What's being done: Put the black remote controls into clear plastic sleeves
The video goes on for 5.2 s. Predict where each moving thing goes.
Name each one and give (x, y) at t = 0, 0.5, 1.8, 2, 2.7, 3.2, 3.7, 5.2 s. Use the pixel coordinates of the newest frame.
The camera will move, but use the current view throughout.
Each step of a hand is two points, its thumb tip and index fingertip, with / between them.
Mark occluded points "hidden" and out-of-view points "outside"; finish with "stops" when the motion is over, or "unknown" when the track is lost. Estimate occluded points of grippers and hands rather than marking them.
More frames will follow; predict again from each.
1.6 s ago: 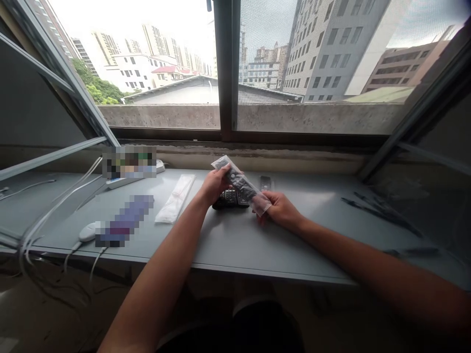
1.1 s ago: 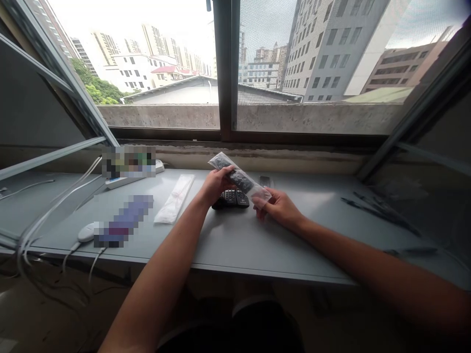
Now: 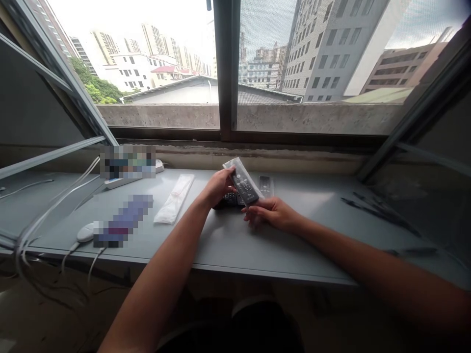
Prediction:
black remote in clear plastic sleeve: (244, 184) (252, 197) (246, 182) (247, 182) (252, 190) (248, 188) (251, 191) (251, 191)
left hand: (237, 166)/(239, 171) (253, 184)/(252, 188) (252, 187)/(250, 179) (251, 190)/(242, 167) (249, 192)/(252, 189) (241, 189)/(249, 188) (226, 177)/(232, 176) (194, 180)/(194, 176)
right hand: (250, 210)/(243, 214) (251, 217)/(244, 221) (254, 203)/(248, 199) (255, 203)/(248, 201) (250, 205)/(250, 190) (252, 207)/(246, 193) (250, 207)/(243, 194) (242, 209)/(234, 199)

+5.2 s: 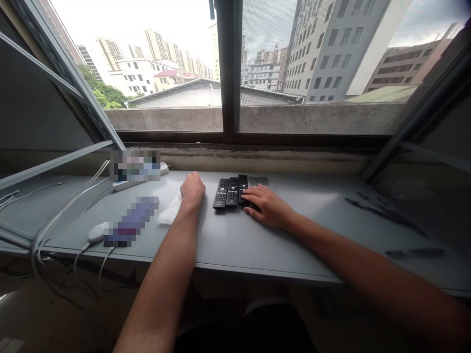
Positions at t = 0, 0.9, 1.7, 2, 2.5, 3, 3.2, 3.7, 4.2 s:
clear plastic sleeve: (177, 203) (247, 178) (249, 174) (235, 168) (238, 168) (223, 172) (222, 172) (223, 173) (232, 174)
left hand: (198, 181)/(198, 178) (239, 173)/(245, 168) (242, 177)/(244, 174) (224, 162)/(222, 159) (238, 172)/(244, 172) (215, 166)/(219, 159) (215, 166)/(218, 160) (215, 167)/(219, 160) (233, 172)/(234, 165)
right hand: (246, 209)/(238, 199) (246, 206)/(238, 201) (252, 193)/(257, 185) (248, 197)/(251, 185) (259, 189)/(250, 184) (257, 190)/(248, 182) (253, 194)/(245, 188) (252, 194)/(244, 188) (248, 200)/(241, 188)

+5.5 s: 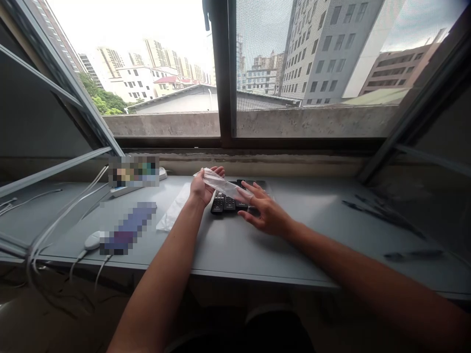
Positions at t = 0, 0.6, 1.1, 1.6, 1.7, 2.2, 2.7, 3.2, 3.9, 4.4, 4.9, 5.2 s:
clear plastic sleeve: (225, 186) (222, 185) (222, 181) (225, 179) (224, 179) (222, 180) (222, 175) (210, 175) stops
black remote control: (241, 195) (241, 195) (241, 195) (241, 195) (241, 195) (241, 195) (241, 195) (241, 193) (241, 193) (250, 187) (244, 179) (243, 187)
left hand: (203, 169)/(215, 165) (199, 173)/(210, 167) (199, 161)/(218, 163) (223, 168)/(226, 170) (223, 167)/(226, 171) (222, 166)/(224, 169) (225, 166)/(228, 170) (205, 166)/(211, 168) stops
right hand: (241, 214)/(233, 191) (242, 211)/(234, 190) (243, 209)/(236, 187) (243, 209)/(242, 178) (243, 210)/(242, 178) (242, 212)/(233, 192) (242, 212)/(239, 184) (241, 217)/(235, 202) (244, 206)/(235, 197) (257, 184)/(254, 187) (251, 195)/(250, 180) (249, 204)/(245, 196)

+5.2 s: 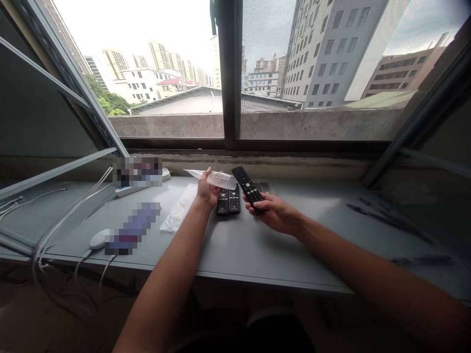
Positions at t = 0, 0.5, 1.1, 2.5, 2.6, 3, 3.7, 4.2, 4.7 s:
black remote control: (249, 189) (258, 190) (260, 191) (259, 198) (261, 197) (259, 196) (258, 194) (258, 194) (253, 205)
right hand: (254, 206)/(249, 198) (261, 187)/(253, 189) (263, 184)/(253, 188) (262, 188)/(250, 192) (261, 190)/(249, 191) (257, 191)/(251, 190) (263, 187)/(251, 190) (261, 189)/(254, 188) (248, 210)/(249, 203)

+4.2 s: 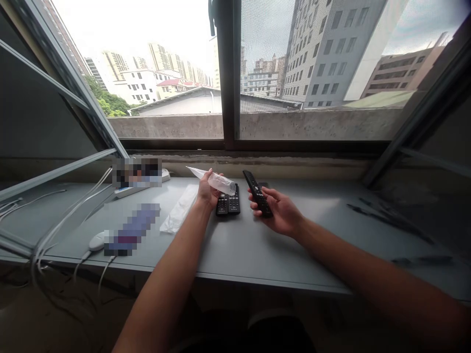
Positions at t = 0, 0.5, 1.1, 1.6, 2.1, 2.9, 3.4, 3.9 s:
clear plastic sleeve: (214, 180) (214, 180) (213, 180) (213, 180) (213, 180) (210, 180) (214, 178) (222, 174)
black remote control: (258, 194) (253, 205) (253, 198) (261, 189) (247, 212) (250, 205) (250, 204) (245, 202)
left hand: (212, 170)/(215, 172) (212, 170)/(215, 173) (213, 170)/(215, 173) (210, 170)/(214, 174) (209, 170)/(215, 172) (199, 171)/(212, 170) (210, 166)/(223, 169) (237, 180)/(241, 172)
right hand: (260, 189)/(254, 189) (248, 211)/(248, 203) (247, 210)/(245, 201) (258, 190)/(257, 193) (245, 216)/(240, 207) (252, 200)/(245, 209) (251, 200)/(241, 208) (244, 207)/(241, 214)

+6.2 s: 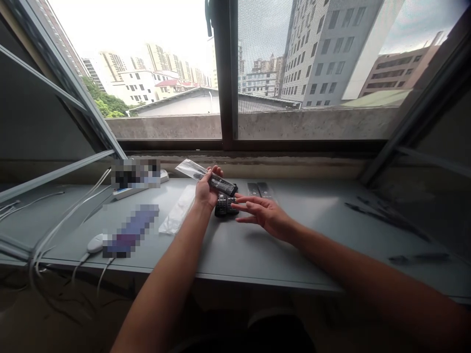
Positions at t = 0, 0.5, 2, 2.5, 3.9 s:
clear plastic sleeve: (205, 176) (228, 174) (245, 190) (242, 192) (249, 194)
black remote control: (215, 181) (224, 172) (245, 185) (242, 189) (249, 197)
left hand: (212, 171)/(209, 168) (244, 175)/(241, 174) (257, 200)/(263, 197) (241, 173)/(249, 183) (254, 189)/(250, 195)
right hand: (247, 205)/(239, 202) (250, 203)/(239, 196) (244, 205)/(237, 213) (243, 212)/(233, 217) (249, 210)/(246, 216)

